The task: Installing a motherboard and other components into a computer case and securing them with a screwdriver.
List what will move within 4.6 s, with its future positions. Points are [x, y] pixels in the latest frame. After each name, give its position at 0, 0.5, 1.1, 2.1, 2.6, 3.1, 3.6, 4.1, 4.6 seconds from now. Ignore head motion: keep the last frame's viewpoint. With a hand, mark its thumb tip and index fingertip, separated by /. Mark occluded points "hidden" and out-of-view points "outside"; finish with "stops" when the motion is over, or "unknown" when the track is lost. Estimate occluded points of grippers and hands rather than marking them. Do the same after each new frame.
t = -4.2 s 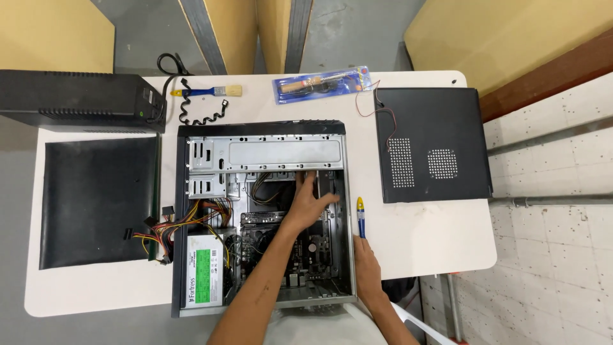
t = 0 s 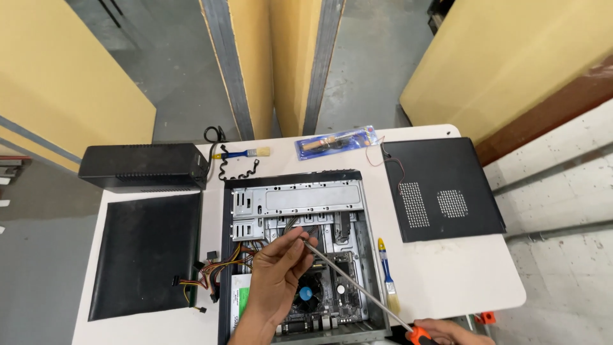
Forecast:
long screwdriver with orange and black handle: [398, 320] [404, 314] [442, 325] [456, 231] [443, 219] [436, 214] [417, 194] [365, 163] [352, 163]
left hand: [298, 247]/[300, 231] [302, 231]/[306, 218] [324, 238]/[324, 222] [351, 229]/[337, 215] stops
right hand: outside/[419, 324] [454, 344]/[435, 323] outside [489, 242]/[487, 232] [477, 225]/[472, 216] [468, 220]/[463, 209] [436, 191]/[433, 190] [409, 139]/[394, 137] [383, 143]/[372, 122]

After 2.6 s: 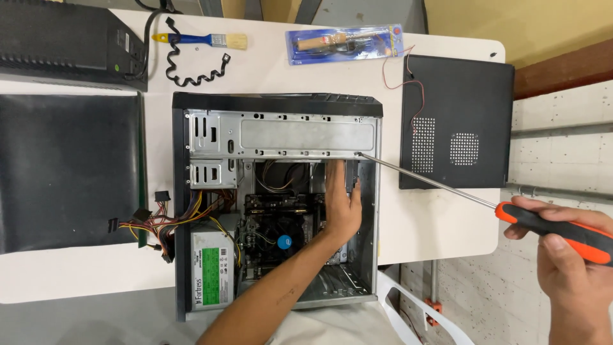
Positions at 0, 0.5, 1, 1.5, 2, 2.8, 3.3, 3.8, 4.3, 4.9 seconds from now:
long screwdriver with orange and black handle: [498, 208] [497, 205] [493, 184] [465, 149] [454, 153] [448, 184] [437, 189] [426, 190] [456, 207] [444, 199]
right hand: [551, 234]/[545, 217] [548, 230]/[544, 211] [534, 193]/[524, 185] outside/[559, 108] [583, 146]/[542, 67] [477, 151]/[546, 144] [479, 169]/[532, 157] [499, 184]/[501, 155] [466, 179]/[503, 157] [570, 181]/[481, 186]

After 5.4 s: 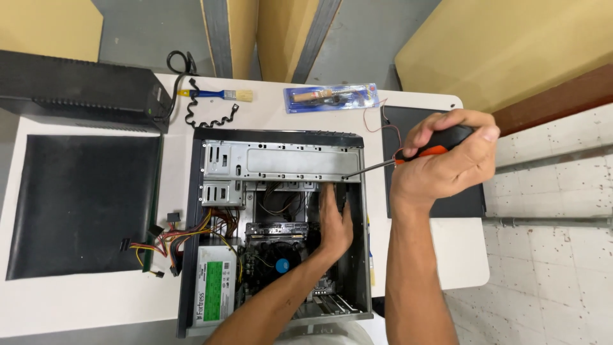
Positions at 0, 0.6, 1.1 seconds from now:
long screwdriver with orange and black handle: [399, 159] [382, 166] [428, 175]
left hand: [346, 203]/[330, 183] [350, 202]/[330, 181] [357, 211]/[330, 181]
right hand: [490, 132]/[441, 129] [442, 123]/[397, 158] [492, 166]/[455, 146]

